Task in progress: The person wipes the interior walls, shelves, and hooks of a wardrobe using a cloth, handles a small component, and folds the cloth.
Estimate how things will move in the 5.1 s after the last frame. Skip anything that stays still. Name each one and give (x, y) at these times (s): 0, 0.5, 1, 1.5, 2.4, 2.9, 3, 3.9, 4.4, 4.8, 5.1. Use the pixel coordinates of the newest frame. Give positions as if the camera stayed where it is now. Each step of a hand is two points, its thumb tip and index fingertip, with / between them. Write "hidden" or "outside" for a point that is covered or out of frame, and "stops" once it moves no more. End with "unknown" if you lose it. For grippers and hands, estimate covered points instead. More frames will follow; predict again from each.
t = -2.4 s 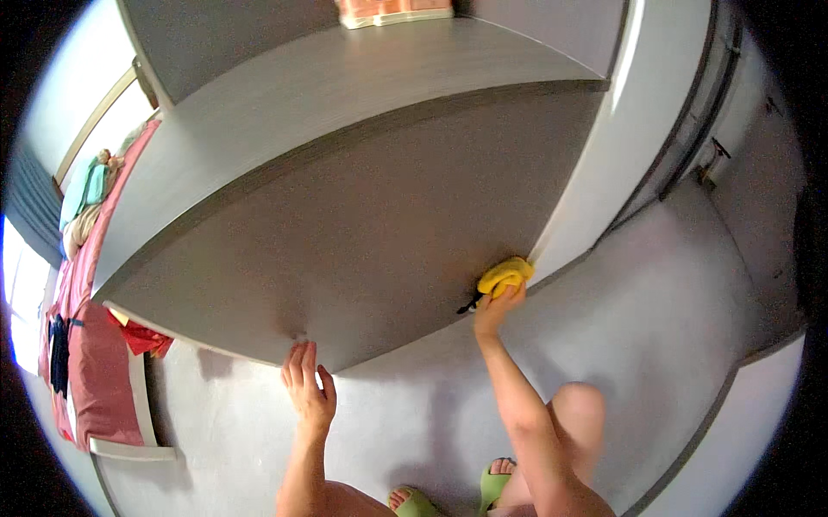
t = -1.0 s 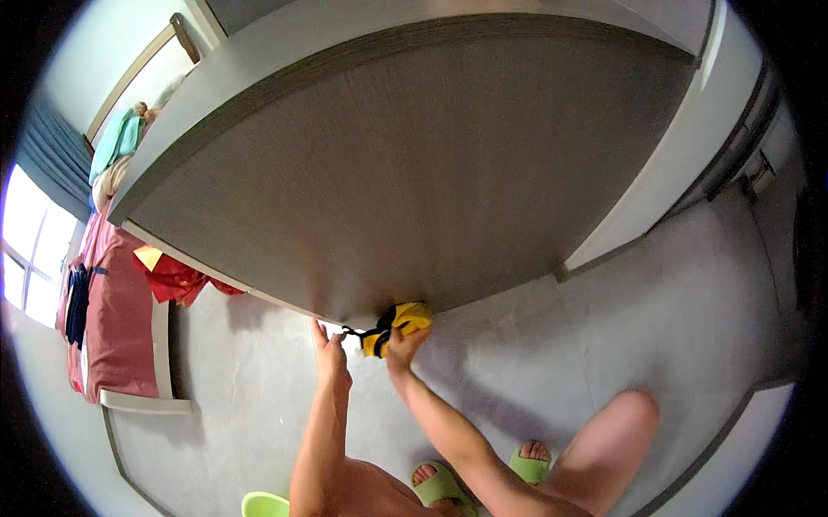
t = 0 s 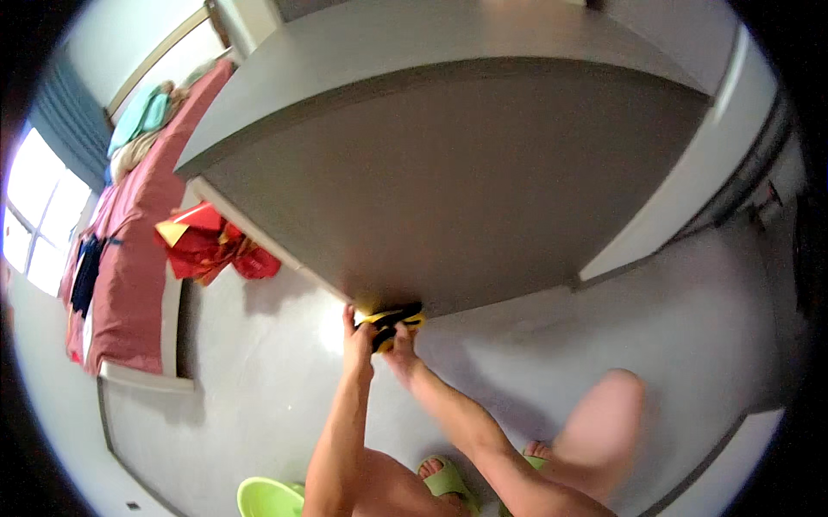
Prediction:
yellow cleaning cloth with black trim: (393, 326) (528, 270) (618, 270) (567, 282) (541, 323) (517, 355) (543, 337) (592, 269) (584, 277) stops
left hand: (368, 322)/(352, 300) (415, 289)/(421, 281) (608, 289)/(609, 256) (496, 231)/(510, 232) (490, 311)/(487, 298) (530, 310)/(533, 307) (545, 297)/(548, 292) (569, 276)/(579, 237) (562, 281)/(579, 237) (558, 283)/(571, 237) (561, 284)/(571, 238)
right hand: (392, 317)/(393, 304) (557, 270)/(532, 248) (618, 292)/(603, 257) (625, 291)/(606, 274) (600, 292)/(569, 290) (519, 355)/(541, 293) (532, 352)/(566, 282) (590, 265)/(607, 250) (584, 274)/(598, 255) (582, 274)/(594, 257) (578, 279)/(591, 257)

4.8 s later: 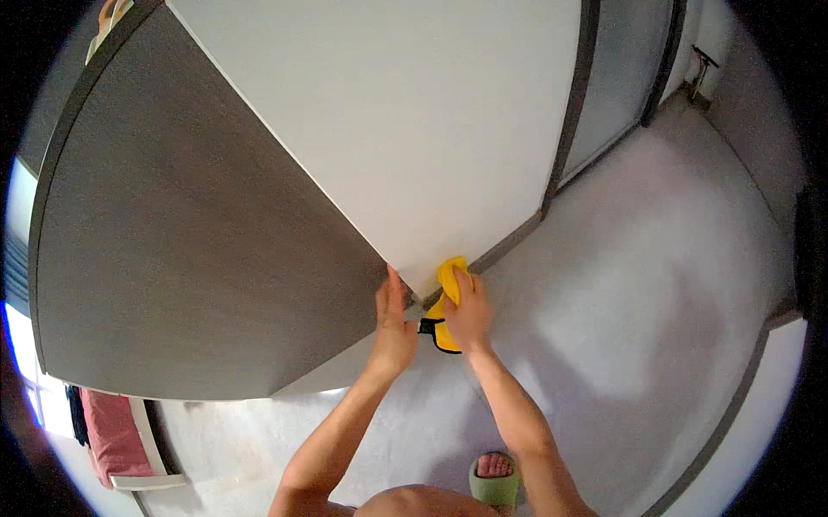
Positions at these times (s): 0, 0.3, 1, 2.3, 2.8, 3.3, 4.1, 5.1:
yellow cleaning cloth with black trim: (448, 300) (447, 298) (452, 282) (457, 275) (459, 290) (454, 288) (465, 271) (452, 284)
left hand: (401, 321)/(388, 262) (406, 321)/(392, 262) (413, 317)/(398, 258) (419, 313)/(404, 251) (427, 313)/(410, 250) (412, 319)/(402, 267) (425, 328)/(420, 271) (421, 334)/(424, 273)
right hand: (449, 290)/(458, 262) (446, 298)/(451, 265) (454, 279)/(461, 248) (448, 284)/(473, 246) (456, 292)/(476, 255) (460, 278)/(478, 239) (462, 272)/(476, 231) (458, 275)/(471, 238)

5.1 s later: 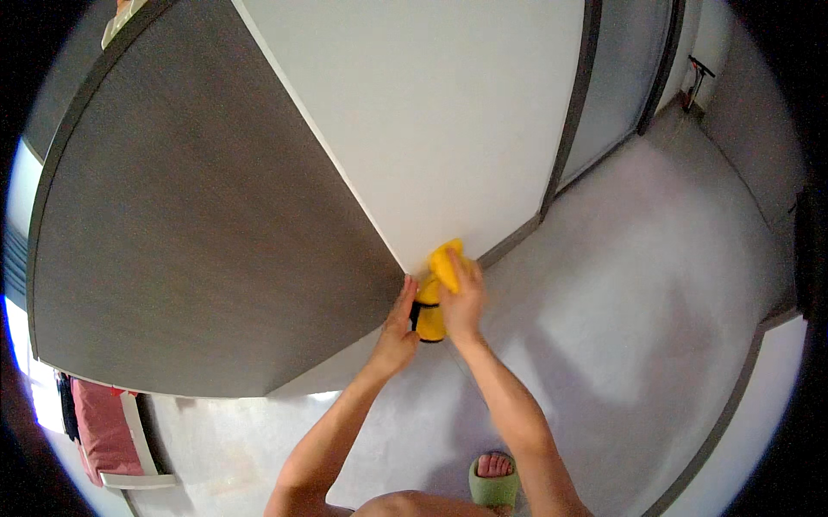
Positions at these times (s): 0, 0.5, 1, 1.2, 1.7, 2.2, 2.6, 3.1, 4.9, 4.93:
yellow cleaning cloth with black trim: (439, 287) (461, 275) (458, 290) (435, 314) (271, 268) (144, 253) (100, 338) (228, 368) (135, 193) (118, 215)
left hand: (410, 333)/(413, 276) (416, 325)/(421, 269) (398, 330)/(405, 295) (405, 321)/(402, 297) (235, 337)/(235, 298) (124, 370)/(119, 358) (137, 378)/(134, 360) (176, 385)/(170, 371) (174, 316)/(187, 301) (158, 321)/(170, 305)
right hand: (445, 279)/(456, 246) (471, 263)/(485, 238) (469, 274)/(492, 252) (457, 302)/(458, 271) (287, 283)/(273, 230) (141, 261)/(118, 202) (118, 361)/(91, 365) (229, 373)/(217, 382) (141, 201)/(100, 146) (127, 222)/(87, 174)

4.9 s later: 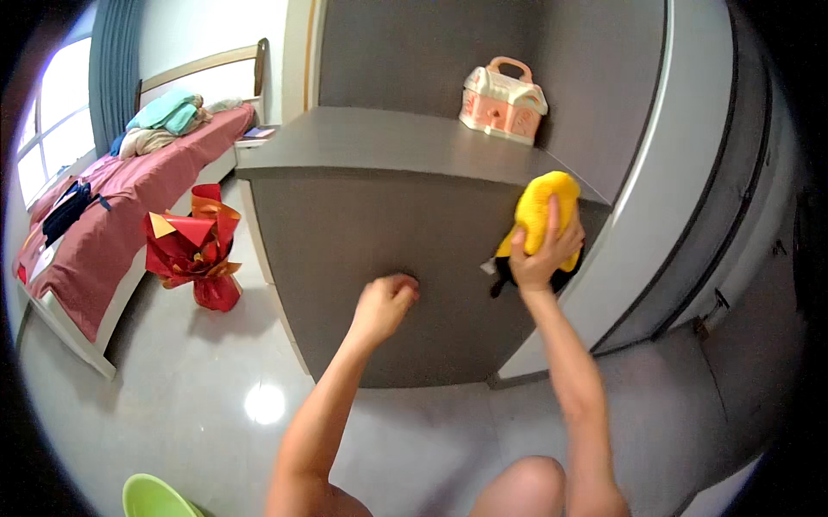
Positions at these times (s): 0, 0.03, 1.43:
yellow cleaning cloth with black trim: (543, 227) (526, 223) (324, 175)
left hand: (408, 284)/(414, 282) (398, 277)/(406, 274) (276, 228)/(281, 236)
right hand: (521, 225)/(553, 193) (506, 224)/(536, 190) (314, 163)/(333, 148)

